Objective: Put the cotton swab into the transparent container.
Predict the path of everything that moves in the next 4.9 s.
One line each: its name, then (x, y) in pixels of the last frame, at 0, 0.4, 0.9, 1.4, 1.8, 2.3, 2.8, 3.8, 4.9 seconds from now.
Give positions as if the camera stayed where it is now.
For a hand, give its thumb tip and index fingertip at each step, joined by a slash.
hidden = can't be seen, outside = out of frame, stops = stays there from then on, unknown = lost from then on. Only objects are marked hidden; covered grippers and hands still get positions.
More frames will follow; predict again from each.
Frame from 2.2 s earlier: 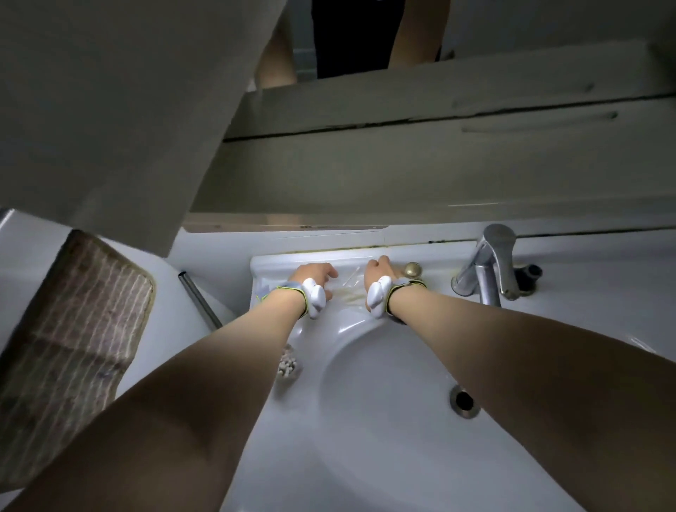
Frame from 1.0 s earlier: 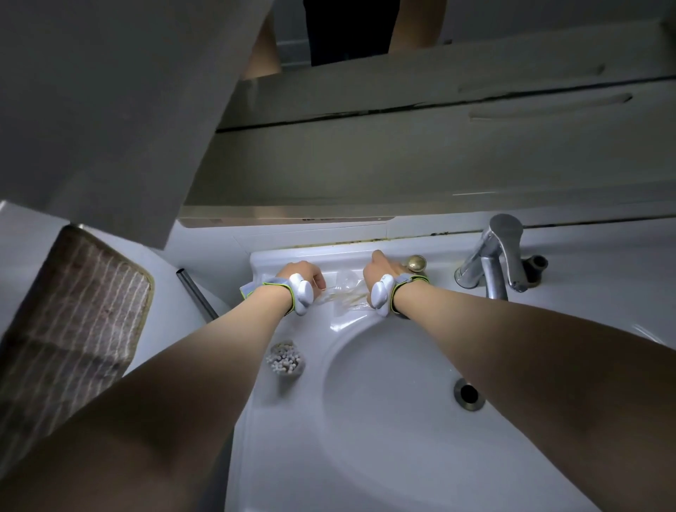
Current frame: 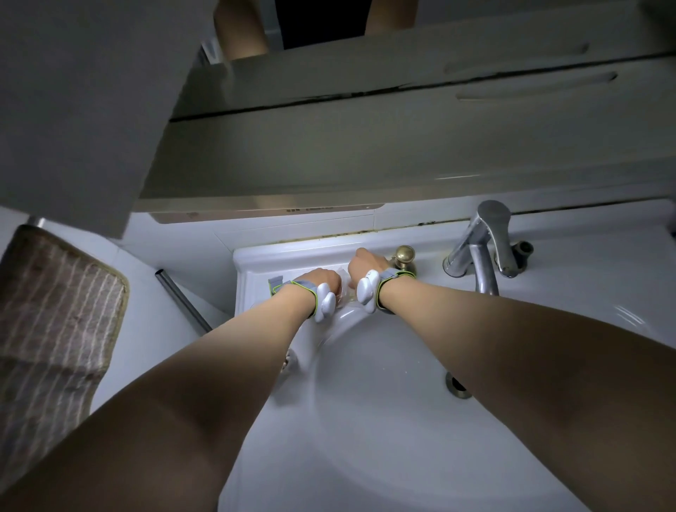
small bunch of cotton swabs: (344, 299) (340, 295) (306, 279) (314, 271) (336, 307) (345, 299) (311, 292) (336, 312) (322, 324)
left hand: (318, 304)/(331, 302) (308, 302)/(321, 305) (295, 281)/(294, 293) (313, 272)/(317, 296) (339, 303)/(337, 310) (323, 283)/(338, 299) (281, 272)/(323, 282) (315, 299)/(333, 315) (312, 319)/(317, 323)
right hand: (363, 274)/(359, 275) (367, 284)/(364, 282) (370, 290)/(364, 287) (318, 246)/(330, 271) (322, 271)/(340, 302) (343, 263)/(344, 284) (320, 263)/(318, 275) (348, 287)/(357, 321) (328, 312)/(332, 317)

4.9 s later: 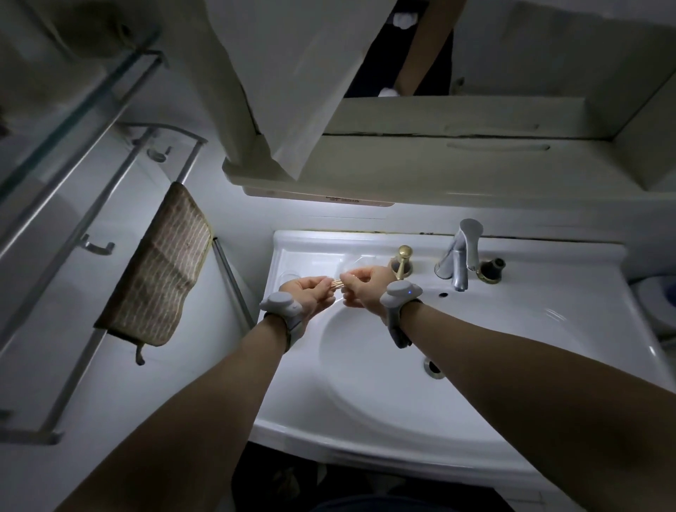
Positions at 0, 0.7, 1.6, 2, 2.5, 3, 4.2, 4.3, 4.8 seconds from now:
small bunch of cotton swabs: (337, 284) (323, 294) (314, 305) (304, 312) (299, 315) hidden hidden hidden hidden
left hand: (330, 280)/(333, 285) (294, 298)/(295, 285) (302, 311)/(302, 298) (299, 313)/(302, 302) (295, 311)/(304, 307) (301, 310)/(304, 303) (304, 308)/(303, 302) (303, 309)/(302, 303) (296, 312)/(302, 301)
right hand: (343, 275)/(344, 281) (333, 283)/(330, 293) (319, 294)/(319, 301) (308, 301)/(307, 304) (307, 305)/(301, 306) (297, 313)/(294, 320) (293, 318)/(298, 328) (292, 320)/(297, 327) (300, 310)/(316, 317)

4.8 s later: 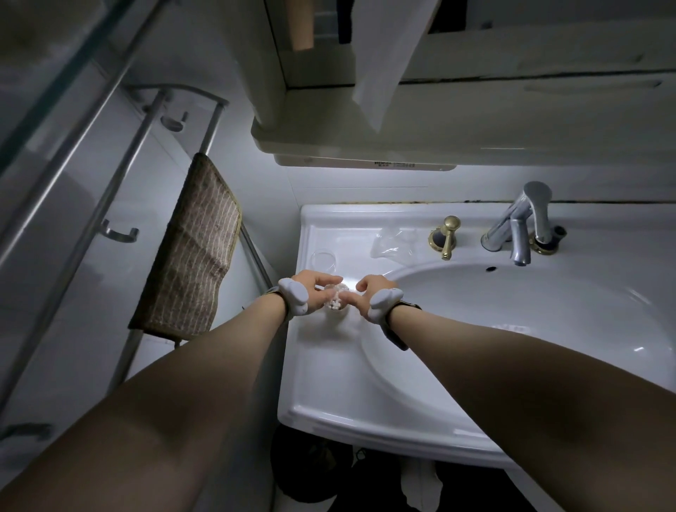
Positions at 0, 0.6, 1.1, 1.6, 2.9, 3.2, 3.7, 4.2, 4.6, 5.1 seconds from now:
transparent cotton swab container: (336, 303) (333, 295) (346, 297) hidden hidden (363, 284) (370, 270) (366, 264) (361, 260) (361, 260)
clear round lid: (323, 261) (323, 261) (323, 261) (323, 261) (323, 261) (323, 261) (333, 261) (341, 257) (343, 253) (348, 249)
left hand: (336, 294)/(339, 281) (341, 309)/(341, 287) (349, 285)/(347, 275) (354, 239)/(371, 244) (364, 236)/(381, 234) (366, 242)/(372, 246) (326, 279)/(328, 252) (344, 247)/(343, 247) (345, 248)/(348, 245) (350, 245)/(350, 240)
right hand: (340, 292)/(356, 298) (343, 292)/(345, 304) (340, 314)/(350, 297) (341, 311)/(329, 292) (341, 293)/(342, 279) (356, 306)/(361, 281) (369, 283)/(378, 265) (360, 277)/(369, 258) (353, 273)/(361, 261) (354, 273)/(362, 257)

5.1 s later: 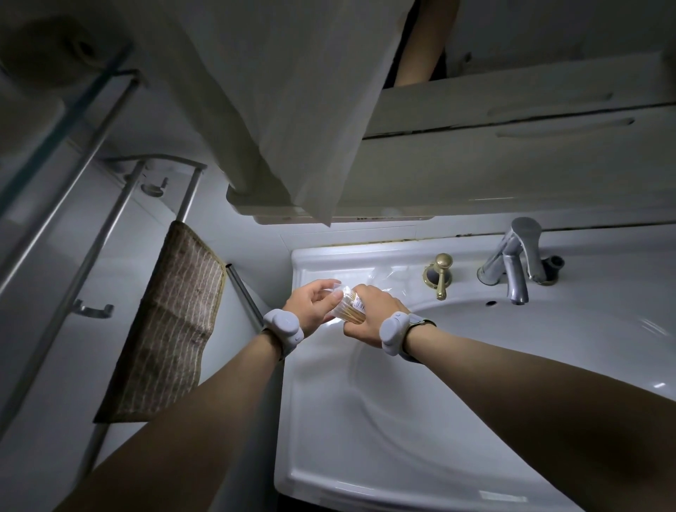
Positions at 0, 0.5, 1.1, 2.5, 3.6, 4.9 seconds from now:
left hand: (338, 293)/(339, 287) (342, 298)/(345, 289) (341, 297)/(350, 297) (354, 318)/(347, 294) (352, 320)/(346, 293) (345, 260)/(312, 264)
right hand: (345, 323)/(353, 304) (347, 327)/(353, 306) (345, 327)/(350, 304) (350, 330)/(361, 321) (351, 329)/(353, 308) (382, 290)/(387, 283)

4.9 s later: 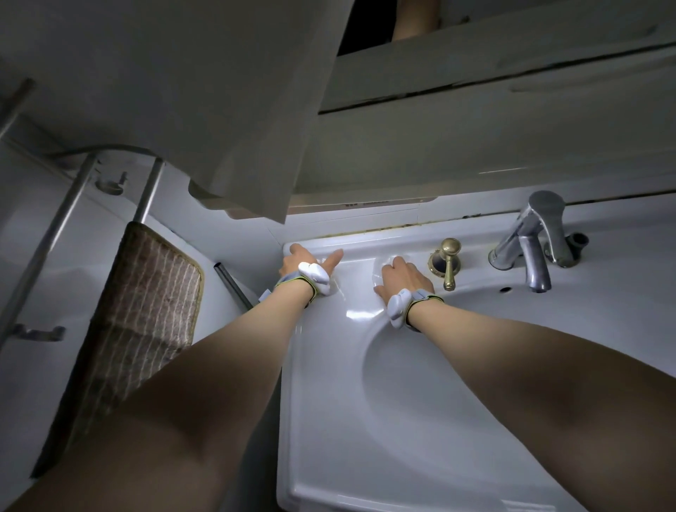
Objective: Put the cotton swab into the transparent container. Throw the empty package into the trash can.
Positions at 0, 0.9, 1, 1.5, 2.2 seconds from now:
clear plastic package: (384, 272) (391, 442) (387, 509) outside outside
left hand: (341, 252)/(305, 259) (329, 380)/(316, 364) (329, 430)/(317, 411) outside outside
right hand: (384, 282)/(389, 274) (388, 413)/(392, 414) (386, 463)/(389, 461) outside outside/(349, 503)

